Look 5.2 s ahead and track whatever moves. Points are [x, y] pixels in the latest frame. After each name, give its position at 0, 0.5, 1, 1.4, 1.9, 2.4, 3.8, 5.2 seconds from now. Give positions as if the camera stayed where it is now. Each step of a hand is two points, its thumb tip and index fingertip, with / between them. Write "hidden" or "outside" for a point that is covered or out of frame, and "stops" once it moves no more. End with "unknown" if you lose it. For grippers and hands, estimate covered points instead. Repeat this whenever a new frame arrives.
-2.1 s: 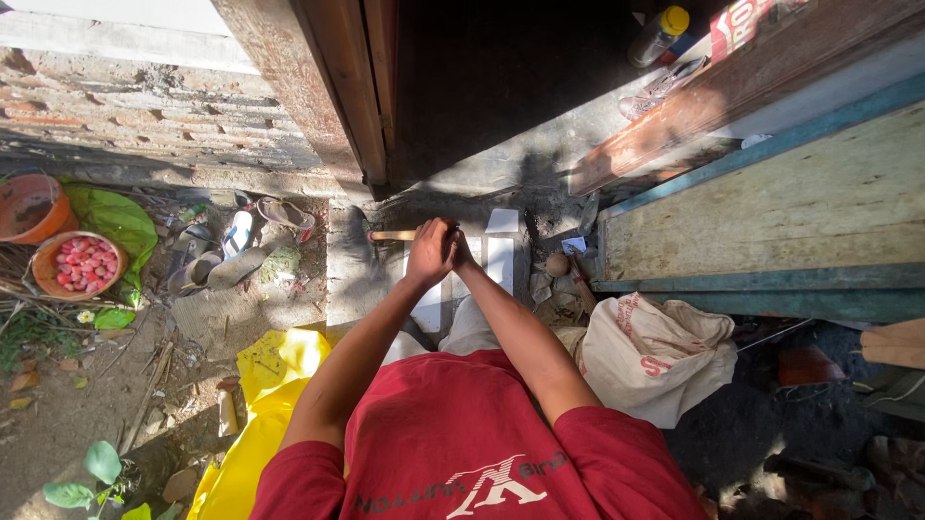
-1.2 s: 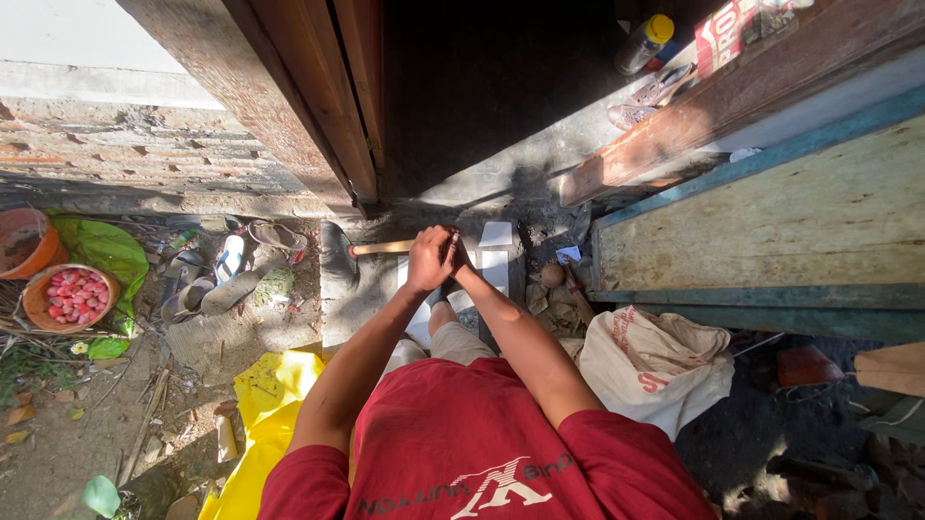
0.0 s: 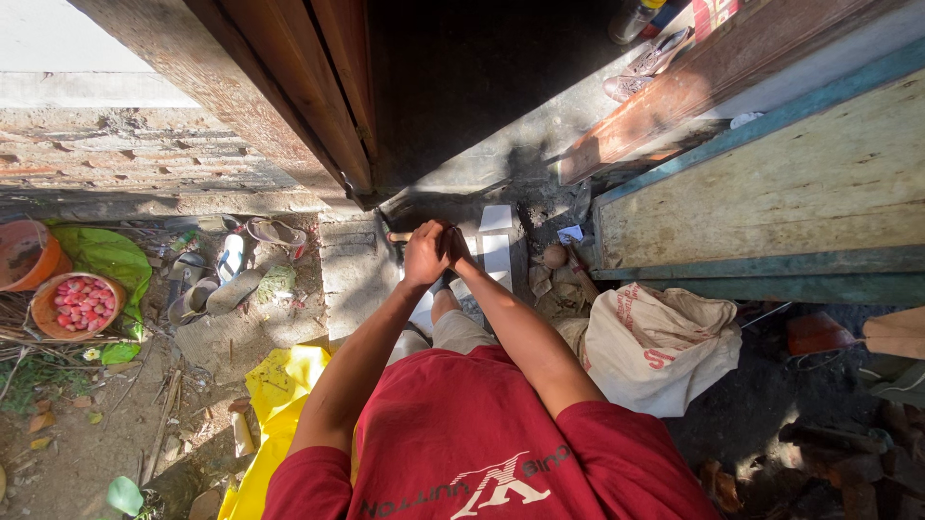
broom with wooden handle and dark bristles: [396, 237] [379, 228] [362, 261] [391, 223] [354, 249] [391, 235] [372, 242] [378, 232]
left hand: [449, 233]/[448, 226] [448, 230]/[444, 227] [445, 232]/[444, 223] [436, 223]/[433, 217] [442, 220]/[438, 219] [435, 229]/[435, 223] [431, 240]/[430, 236] [434, 230]/[434, 221]

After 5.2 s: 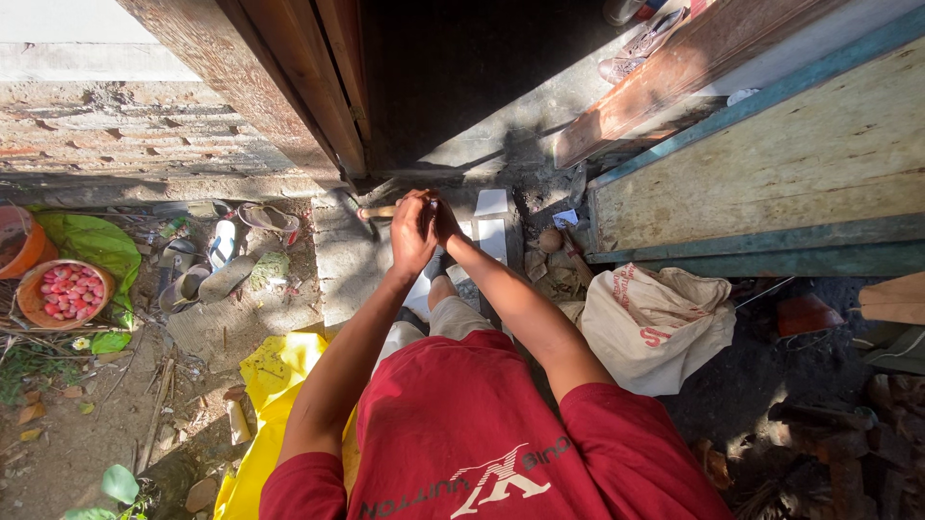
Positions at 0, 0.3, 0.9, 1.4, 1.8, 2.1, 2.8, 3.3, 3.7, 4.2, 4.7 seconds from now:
broom with wooden handle and dark bristles: [373, 212] [394, 210] [382, 201] [374, 221] [404, 201] [407, 193] [407, 190] [409, 180] [410, 170] [404, 174] [416, 174]
right hand: [410, 210]/[409, 203] [414, 212]/[411, 205] [414, 201]/[413, 197] [424, 210]/[418, 209] [431, 209]/[432, 205] [440, 210]/[432, 207] [442, 214]/[435, 208] [442, 222]/[436, 216] [437, 211]/[433, 205] [445, 215]/[437, 212] [443, 217]/[437, 214]

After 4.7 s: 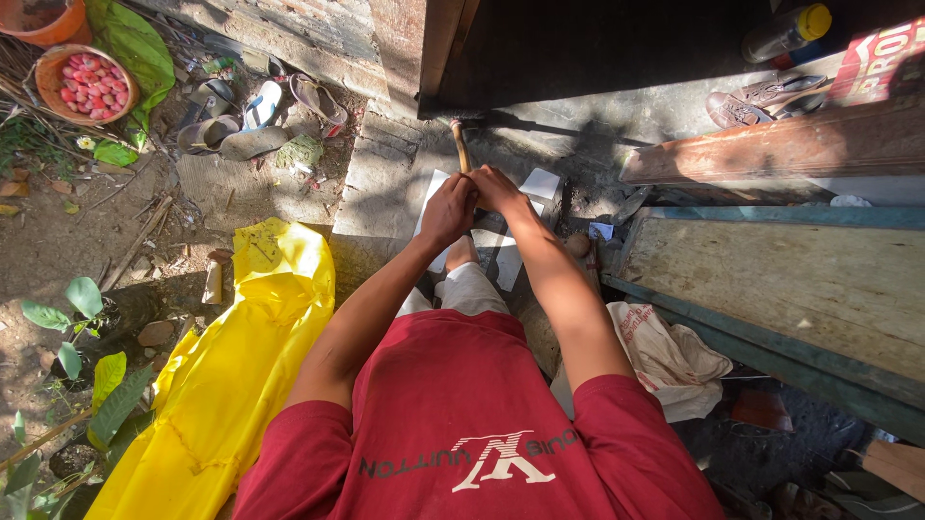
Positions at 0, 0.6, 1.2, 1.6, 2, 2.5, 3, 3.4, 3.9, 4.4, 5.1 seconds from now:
broom with wooden handle and dark bristles: [460, 140] [443, 146] [456, 139] [459, 143] [410, 160] [437, 158] [387, 129] [412, 146] [394, 127] [361, 154] [392, 145]
left hand: [475, 193]/[472, 191] [476, 193]/[472, 191] [483, 190]/[481, 184] [481, 180]/[477, 175] [481, 181]/[479, 174] [462, 182]/[460, 175] [460, 179]/[457, 173] [452, 182]/[448, 176] [452, 174]/[448, 169] [460, 183]/[457, 178] [452, 183]/[450, 177]
right hand: [469, 193]/[463, 187] [466, 193]/[463, 186] [468, 187]/[467, 180] [467, 176]/[464, 168] [463, 180]/[461, 174] [451, 182]/[448, 175] [438, 178]/[436, 171] [437, 173]/[431, 171] [430, 169]/[428, 166] [437, 172]/[425, 171] [428, 172]/[422, 168]

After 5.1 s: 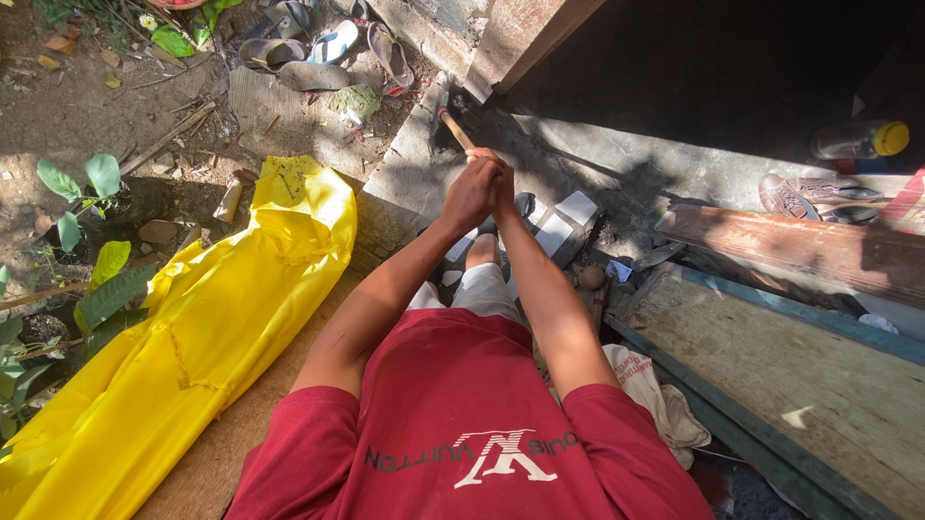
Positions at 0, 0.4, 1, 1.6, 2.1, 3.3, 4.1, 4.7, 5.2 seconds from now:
broom with wooden handle and dark bristles: [449, 123] [459, 86] [414, 82] [400, 76] [456, 121] [454, 186] [512, 241] [532, 251] [625, 277]
left hand: [499, 179]/[498, 173] [499, 172]/[496, 167] [484, 175]/[481, 168] [480, 176]/[477, 169] [482, 190]/[481, 185] [497, 246]/[489, 241] [509, 311]/[512, 301] [564, 349]/[573, 341] [611, 350]/[613, 342]
right hand: [474, 160]/[469, 154] [485, 151]/[472, 151] [455, 164]/[453, 152] [450, 164]/[448, 154] [459, 181]/[457, 169] [478, 217]/[483, 213] [495, 283]/[503, 280] [553, 301]/[547, 293] [596, 320]/[594, 313]

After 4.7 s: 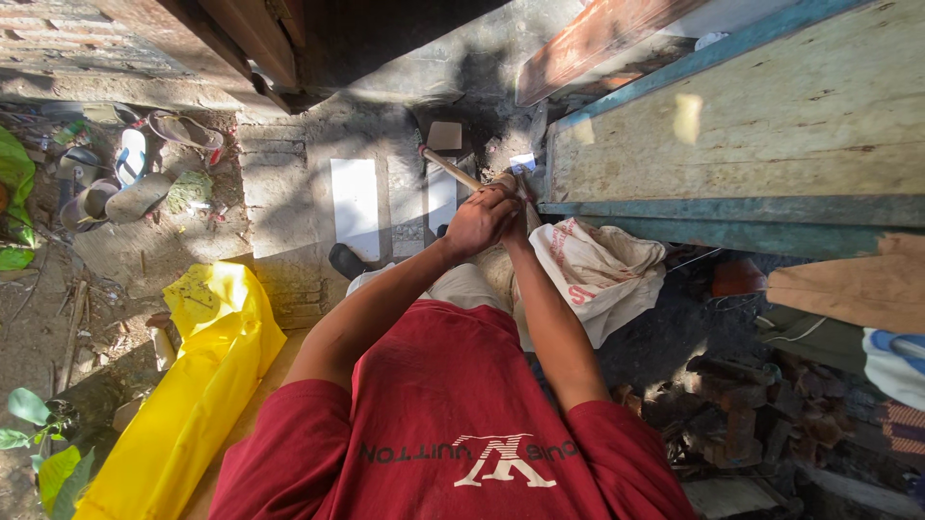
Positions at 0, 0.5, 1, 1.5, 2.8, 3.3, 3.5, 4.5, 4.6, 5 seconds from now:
broom with wooden handle and dark bristles: [437, 159] [537, 130] [572, 124] [526, 128] [581, 90] [569, 93] [582, 64] [567, 93] [538, 107] [558, 70]
left hand: [512, 218]/[515, 206] [565, 198]/[564, 191] [625, 188]/[624, 177] [632, 179]/[632, 166] [609, 163]/[607, 153] [604, 154]/[600, 147] stops
right hand: [493, 193]/[485, 191] [543, 186]/[538, 181] [592, 170]/[586, 174] [583, 172]/[582, 168] [584, 142]/[574, 145] [572, 144]/[569, 141] [578, 141]/[574, 137] [570, 141]/[561, 142] [570, 142]/[560, 143] [572, 136]/[561, 135]

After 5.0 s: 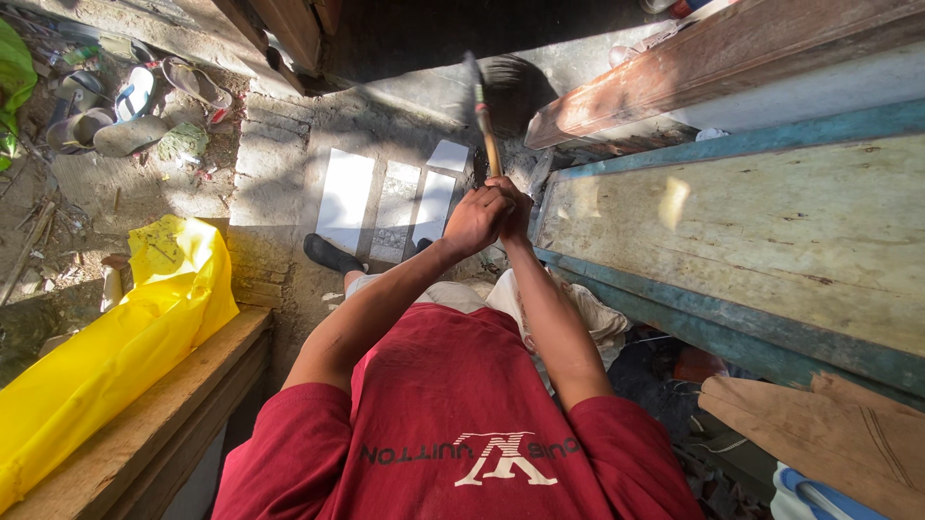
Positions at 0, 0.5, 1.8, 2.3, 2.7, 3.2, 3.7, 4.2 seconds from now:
broom with wooden handle and dark bristles: [484, 123] [417, 150] [415, 141] [341, 149] [340, 148] [255, 137] [237, 144] [233, 122]
left hand: [507, 215]/[508, 206] [488, 208]/[488, 199] [434, 218]/[435, 203] [409, 200]/[405, 186] [364, 191]/[361, 181] [314, 175]/[307, 169] [271, 174]/[266, 169] [240, 171]/[233, 164]
right hand: [498, 187]/[488, 184] [473, 187]/[462, 185] [427, 193]/[423, 189] [421, 174]/[403, 175] [374, 173]/[368, 173] [336, 161]/[332, 166] [294, 172]/[293, 166] [276, 169]/[275, 158]

